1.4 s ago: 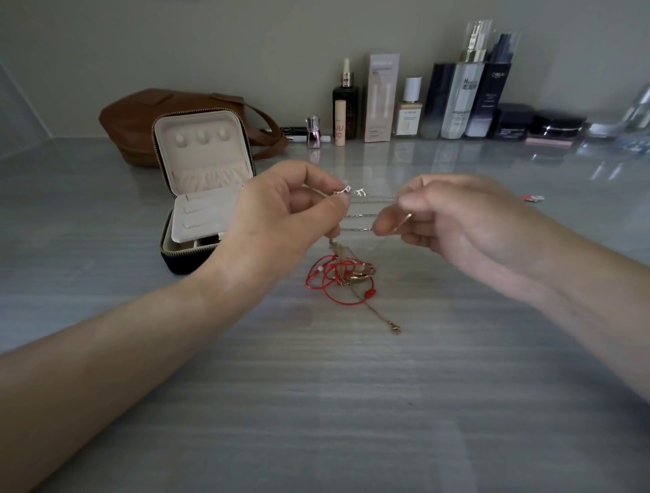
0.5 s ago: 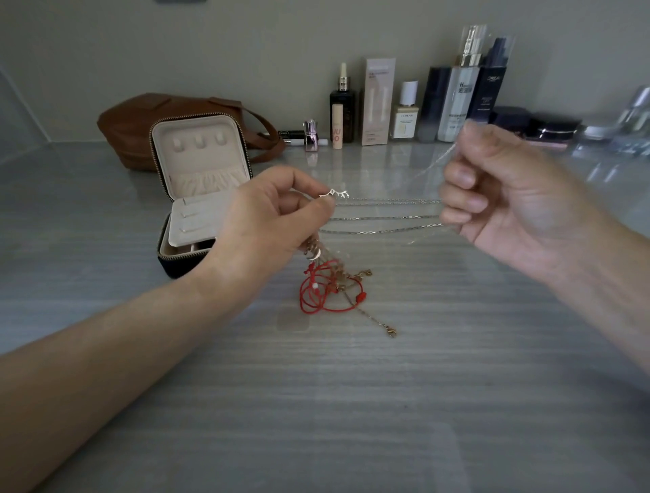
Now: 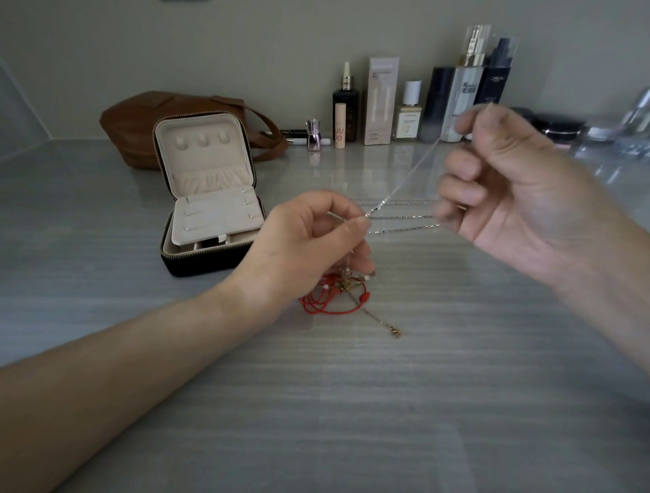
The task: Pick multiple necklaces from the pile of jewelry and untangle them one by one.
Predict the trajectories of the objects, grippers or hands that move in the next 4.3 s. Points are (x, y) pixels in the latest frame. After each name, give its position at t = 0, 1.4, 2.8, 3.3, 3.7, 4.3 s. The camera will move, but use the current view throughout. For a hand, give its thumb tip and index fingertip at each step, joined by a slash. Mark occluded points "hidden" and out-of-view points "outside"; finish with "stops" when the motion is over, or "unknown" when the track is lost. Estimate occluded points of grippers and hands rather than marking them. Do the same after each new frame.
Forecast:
left hand: (368, 223)/(364, 226) (365, 251)/(369, 245) (377, 251)/(370, 242) (378, 259)/(377, 251) (375, 263)/(364, 250) (369, 261)/(369, 241)
right hand: (485, 110)/(469, 127) (402, 204)/(405, 226) (376, 229)/(378, 234) (372, 240)/(376, 248) stops

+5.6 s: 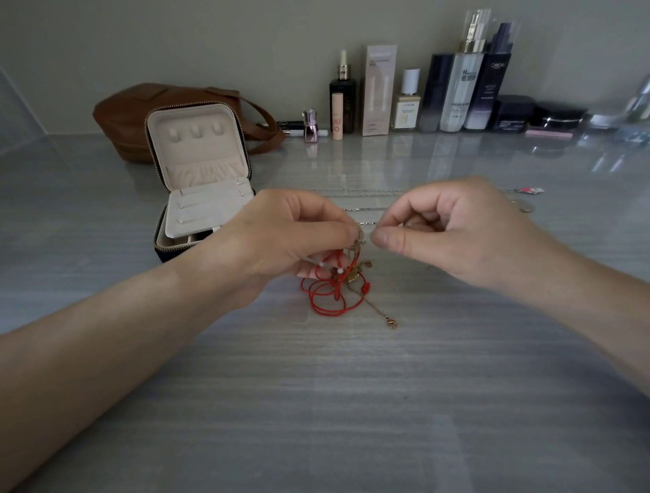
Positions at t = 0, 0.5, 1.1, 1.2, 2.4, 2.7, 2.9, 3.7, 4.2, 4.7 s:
tangled bunch of necklaces with red cord: (340, 276) (340, 277) (343, 277) (344, 277) (341, 282) (340, 277) (337, 276) (334, 287) (334, 288) (340, 292)
left hand: (360, 241)/(364, 242) (357, 238)/(353, 236) (356, 252)/(361, 248) (351, 252)/(357, 248) (344, 260)/(366, 252) (333, 250)/(355, 252) (321, 245)/(345, 252) (352, 253)/(361, 252) (347, 257)/(365, 259) (367, 263)/(373, 271)
right hand: (365, 238)/(371, 241) (362, 245)/(365, 247) (370, 238)/(377, 243) (372, 239)/(381, 246) (370, 260)/(380, 265) (370, 242)/(384, 253) (375, 245)/(375, 249) (386, 225)/(387, 237) (390, 228)/(385, 238) (384, 280)/(389, 284)

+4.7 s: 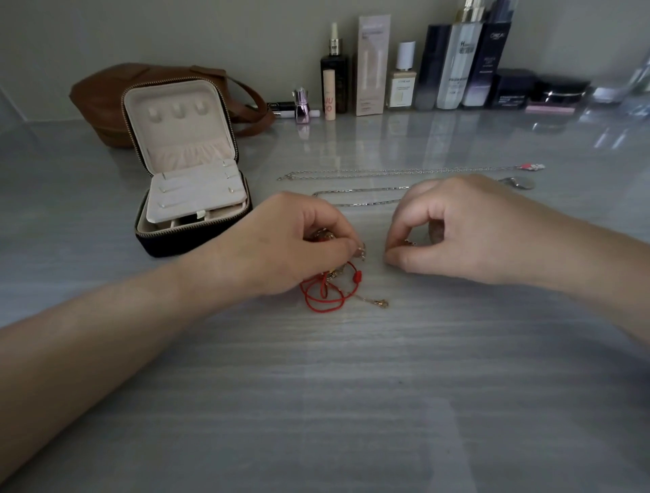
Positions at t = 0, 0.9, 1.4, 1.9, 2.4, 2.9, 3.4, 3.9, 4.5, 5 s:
left hand: (360, 244)/(366, 252) (363, 242)/(368, 246) (357, 236)/(365, 235) (346, 237)/(363, 232) (369, 253)/(360, 244) (351, 250)/(356, 225) (348, 228)/(351, 211) (341, 214)/(346, 203) (347, 199)/(347, 183) (345, 203)/(343, 193)
right hand: (378, 261)/(383, 266) (364, 218)/(363, 232) (367, 207)/(371, 223) (370, 216)/(377, 225) (363, 235)/(371, 236) (356, 248)/(363, 255) (365, 233)/(372, 241) (366, 247)/(371, 252) (349, 240)/(359, 233) (341, 238)/(347, 239)

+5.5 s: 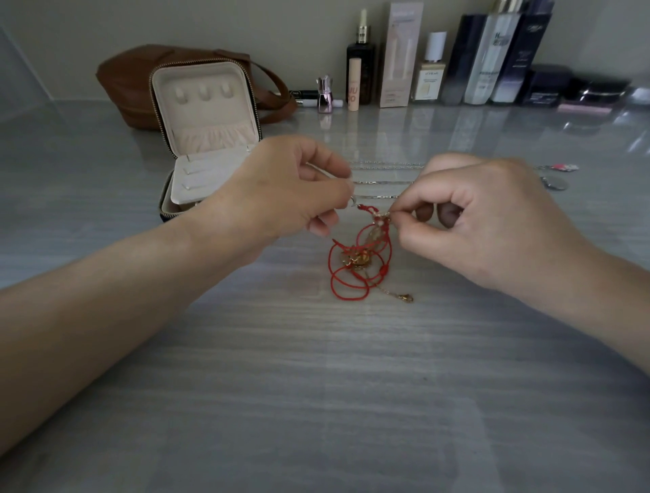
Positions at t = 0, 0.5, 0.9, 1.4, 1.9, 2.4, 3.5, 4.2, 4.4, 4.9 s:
tangled bunch of necklaces with red cord: (362, 253) (379, 247) (377, 251) (378, 252) (377, 254) (376, 248) (375, 234) (374, 233) stops
left hand: (352, 188)/(349, 178) (339, 187)/(348, 195) (397, 211)/(397, 208) (394, 219)/(380, 214) (400, 223)/(406, 214) (384, 205)/(389, 202) (355, 168)/(364, 172) (355, 176)/(367, 178) (347, 170)/(361, 173) (349, 159)/(358, 164)
right hand: (389, 215)/(384, 227) (393, 193)/(393, 206) (381, 213)/(383, 218) (392, 229)/(398, 228) (388, 209)/(393, 216) (399, 216)/(405, 215) (396, 200)/(397, 191) (363, 244)/(378, 231) (375, 230)/(385, 229) (386, 218)/(386, 249)

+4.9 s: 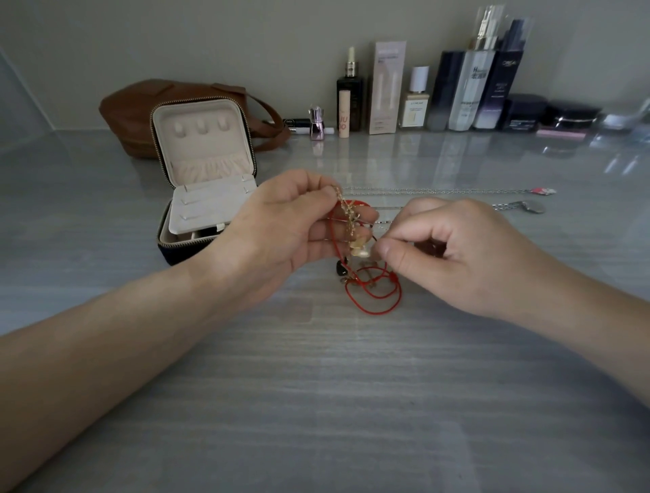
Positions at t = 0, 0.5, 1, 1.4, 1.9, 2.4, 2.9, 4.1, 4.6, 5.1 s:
tangled bunch of necklaces with red cord: (363, 256) (367, 267) (372, 268) (375, 268) (373, 268) (375, 276) (375, 270) (376, 254) (385, 255) (388, 251)
left hand: (337, 191)/(346, 196) (357, 207)/(367, 215) (362, 219)/(368, 222) (369, 247)/(373, 221) (362, 245)/(377, 225) (374, 245)/(378, 233) (365, 233)/(371, 215) (315, 221)/(342, 228) (393, 247)/(384, 237) (389, 238)/(390, 233)
right hand: (372, 247)/(374, 276) (361, 249)/(376, 241) (372, 240)/(376, 245) (374, 226)/(377, 240) (387, 247)/(382, 246) (374, 243)/(377, 245) (383, 242)/(379, 244) (409, 210)/(407, 214) (392, 196)/(390, 204) (390, 187)/(391, 198)

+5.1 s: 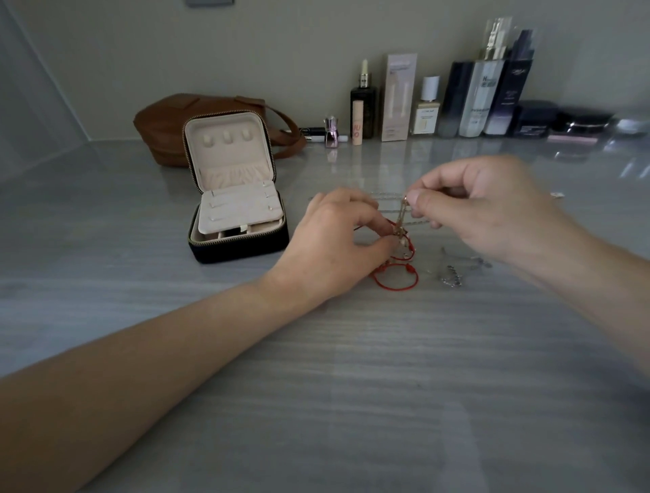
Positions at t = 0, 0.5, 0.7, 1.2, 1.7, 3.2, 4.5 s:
tangled bunch of necklaces with red cord: (397, 250) (380, 245) (374, 244) (376, 247) (379, 252) (380, 254) (352, 227)
left hand: (399, 238)/(399, 233) (382, 193)/(379, 214) (362, 185)/(361, 206) (369, 194)/(361, 218) (351, 187)/(358, 218) (375, 206)/(371, 200) (337, 179)/(339, 185)
right hand: (399, 191)/(400, 201) (407, 189)/(408, 200) (400, 188)/(405, 204) (407, 195)/(407, 204) (401, 201)/(398, 214) (385, 194)/(384, 214) (417, 192)/(406, 209)

